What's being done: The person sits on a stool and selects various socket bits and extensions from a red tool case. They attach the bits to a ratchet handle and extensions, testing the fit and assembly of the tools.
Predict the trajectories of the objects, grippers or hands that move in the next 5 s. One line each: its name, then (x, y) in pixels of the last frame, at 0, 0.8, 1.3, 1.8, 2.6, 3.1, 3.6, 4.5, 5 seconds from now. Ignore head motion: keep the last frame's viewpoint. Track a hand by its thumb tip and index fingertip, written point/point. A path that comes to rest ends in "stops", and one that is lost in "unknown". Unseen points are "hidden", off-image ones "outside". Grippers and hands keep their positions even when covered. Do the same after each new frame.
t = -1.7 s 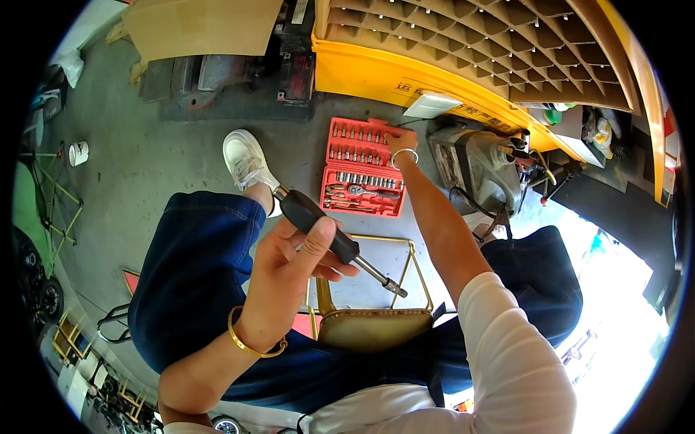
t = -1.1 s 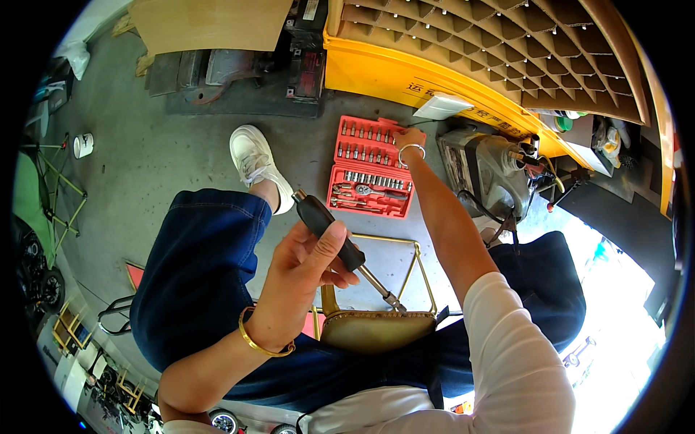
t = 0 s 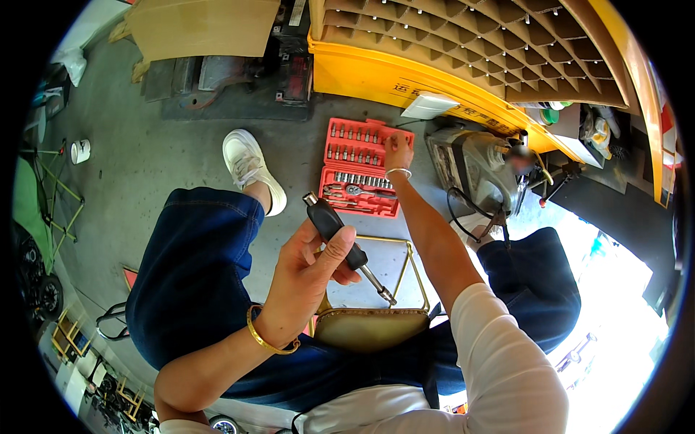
black-handled socket driver: (350, 252) (430, 277) (538, 337) (529, 355) (519, 349) (519, 339) (515, 328) (547, 352) (549, 347)
small chrome bit socket: hidden (436, 170) (574, 260) (583, 303) (582, 341) (582, 354) (575, 341) (578, 323) (576, 320)
left hand: (347, 231)/(351, 239) (445, 245)/(439, 249) (539, 358)/(531, 336) (527, 372)/(532, 351) (519, 363)/(526, 335) (520, 353)/(524, 329) (517, 341)/(521, 318) (548, 341)/(579, 328) (548, 345)/(575, 320)
right hand: (389, 138)/(392, 138) (454, 170)/(451, 166) (591, 260)/(590, 253) (600, 290)/(602, 286) (599, 331)/(602, 320) (588, 353)/(600, 342) (580, 338)/(593, 334) (594, 311)/(594, 307) (592, 308)/(593, 302)

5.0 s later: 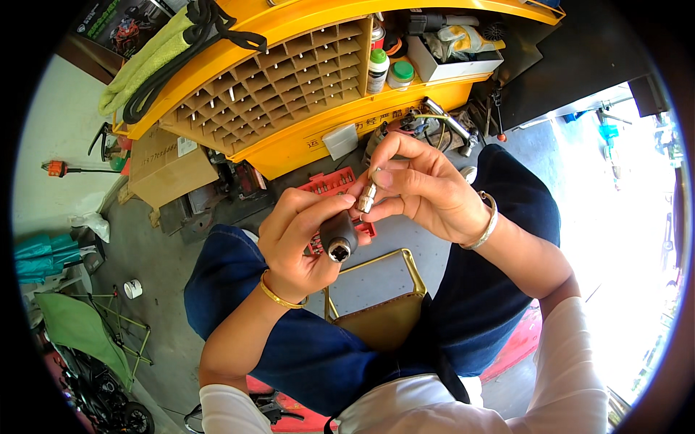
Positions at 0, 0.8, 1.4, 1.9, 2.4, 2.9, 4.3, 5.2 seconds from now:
black-handled socket driver: (338, 232) (320, 244) (274, 216) (273, 229) (242, 260) (245, 277) stops
small chrome bit socket: (367, 196) (355, 206) (353, 192) (348, 191) (339, 193) (339, 185) hidden hidden
left hand: (353, 233)/(345, 198) (346, 240)/(328, 211) (250, 196)/(268, 200) (248, 211)/(263, 217) (224, 245)/(235, 249) (227, 262)/(242, 267) (226, 268)/(243, 271) (230, 266)/(246, 270)
right hand: (387, 175)/(378, 170) (369, 181)/(365, 184) (367, 176)/(361, 175) (359, 179)/(355, 178) (342, 184)/(344, 183) (335, 179)/(337, 177) (339, 184)/(344, 180) (343, 188)/(346, 182)

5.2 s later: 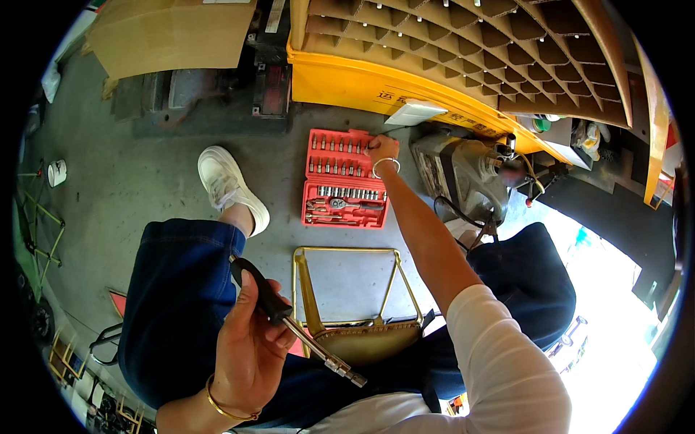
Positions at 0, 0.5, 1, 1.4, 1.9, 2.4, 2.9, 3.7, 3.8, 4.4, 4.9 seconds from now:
black-handled socket driver: (278, 310) (287, 311) (309, 313) (306, 310) (298, 311) (300, 308) (285, 297) (469, 234) (507, 235) (565, 254) (553, 268)
chrome extension bar: hidden hidden hidden hidden hidden hidden hidden (546, 269) (567, 271) (614, 285) (624, 317)
left hand: (240, 277)/(274, 295) (249, 276)/(280, 291) (273, 280)/(297, 291) (272, 277)/(295, 289) (264, 278)/(289, 288) (266, 278)/(291, 288) (249, 265)/(277, 275) (468, 199)/(481, 216) (508, 205)/(514, 223) (567, 231)/(577, 258) (556, 242)/(572, 258)
right hand: (364, 151)/(371, 147) (372, 151)/(378, 149) (348, 214)/(350, 213) (337, 215)/(336, 208) (333, 212)/(333, 209) (331, 213)/(332, 208) (335, 218)/(335, 210) (535, 287)/(529, 274) (559, 283)/(555, 272) (612, 289)/(613, 283) (620, 326)/(622, 309)

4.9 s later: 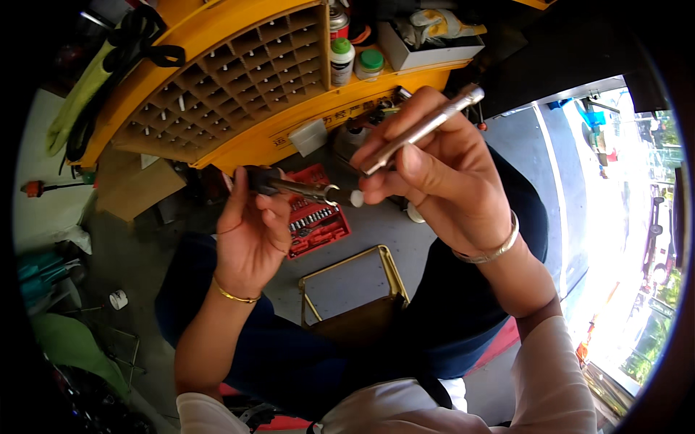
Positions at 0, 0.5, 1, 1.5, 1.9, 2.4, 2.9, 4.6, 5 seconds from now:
black-handled socket driver: (267, 181) (261, 183) (250, 179) (229, 174) (230, 191) (291, 215) (255, 221) (226, 197) (242, 197)
chrome extension bar: (424, 128) (433, 164) (418, 143) (407, 126) (427, 101) (419, 86) (400, 97) (357, 143) (353, 145)
left hand: (235, 171)/(269, 162) (232, 175)/(251, 170) (219, 173)/(248, 163) (192, 181)/(226, 160) (189, 219)/(206, 183) (240, 239)/(280, 208) (249, 249)/(274, 217) (231, 197)/(226, 171) (233, 201)/(236, 176)
right hand: (412, 145)/(394, 126) (389, 203)/(398, 149) (392, 171)/(386, 141) (400, 138)/(377, 130) (439, 106)/(410, 106) (426, 84)/(391, 87) (385, 102)/(360, 102) (315, 160)/(321, 149) (309, 169)/(314, 155)

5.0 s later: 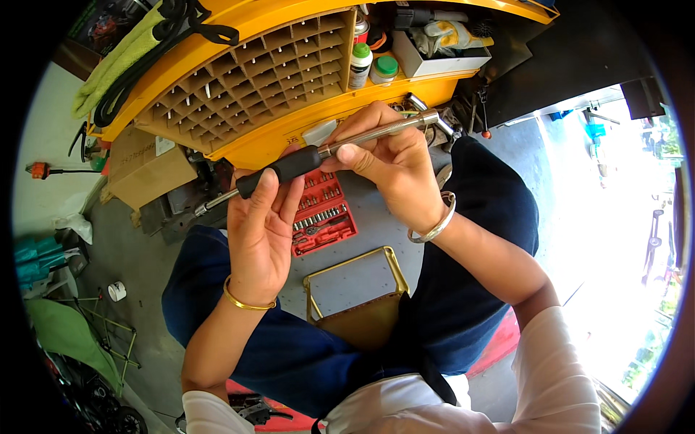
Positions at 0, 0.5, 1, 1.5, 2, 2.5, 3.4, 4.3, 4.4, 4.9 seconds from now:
black-handled socket driver: (271, 176) (272, 166) (249, 172) (314, 184) (340, 192) (341, 209) (344, 189) (335, 203) (326, 216) (316, 217)
chrome extension bar: (380, 131) (377, 121) (372, 117) (331, 104) (341, 90) (335, 106) (350, 122) (311, 135) (295, 164) (313, 260)
left hand: (262, 178)/(266, 156) (257, 170)/(264, 151) (263, 173)/(243, 150) (304, 200)/(309, 193) (279, 183)/(280, 157) (291, 172)/(301, 171) (329, 211)/(347, 240) (237, 154)/(253, 126) (235, 164)/(254, 127) (314, 284)/(314, 249)
right hand: (340, 149)/(345, 139) (337, 141)/(339, 131) (349, 129)/(334, 125) (319, 170)/(294, 189) (331, 168)/(317, 171) (345, 158)/(326, 179) (357, 141)/(340, 153) (325, 213)/(319, 203) (318, 228)/(316, 213) (317, 229)/(298, 210)

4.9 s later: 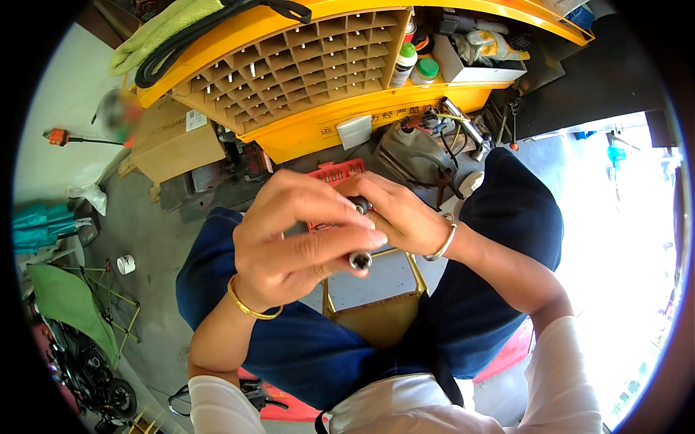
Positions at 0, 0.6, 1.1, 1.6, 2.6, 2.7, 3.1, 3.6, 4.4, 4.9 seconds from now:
black-handled socket driver: (359, 206) (350, 208) (348, 213) (352, 214) (364, 200) (364, 202) (352, 196) (373, 214) (394, 195) (405, 199)
chrome extension bar: (359, 247) (357, 256) (343, 243) (313, 211) (314, 143) (314, 145) (288, 140) (197, 130) (311, 202) (328, 218)
left hand: (365, 270)/(374, 234) (371, 277)/(374, 242) (362, 262)/(360, 227) (318, 222)/(319, 190) (316, 161)/(337, 146) (321, 161)/(343, 156) (297, 152)/(311, 152) (197, 135)/(212, 129) (317, 201)/(321, 202) (331, 225)/(328, 225)
right hand: (359, 218)/(343, 197) (347, 223)/(336, 199) (346, 234)/(339, 209) (346, 234)/(344, 207) (350, 216)/(363, 195) (350, 216)/(361, 197) (341, 217)/(355, 202) (363, 225)/(374, 205) (374, 199)/(392, 192) (388, 209)/(401, 194)

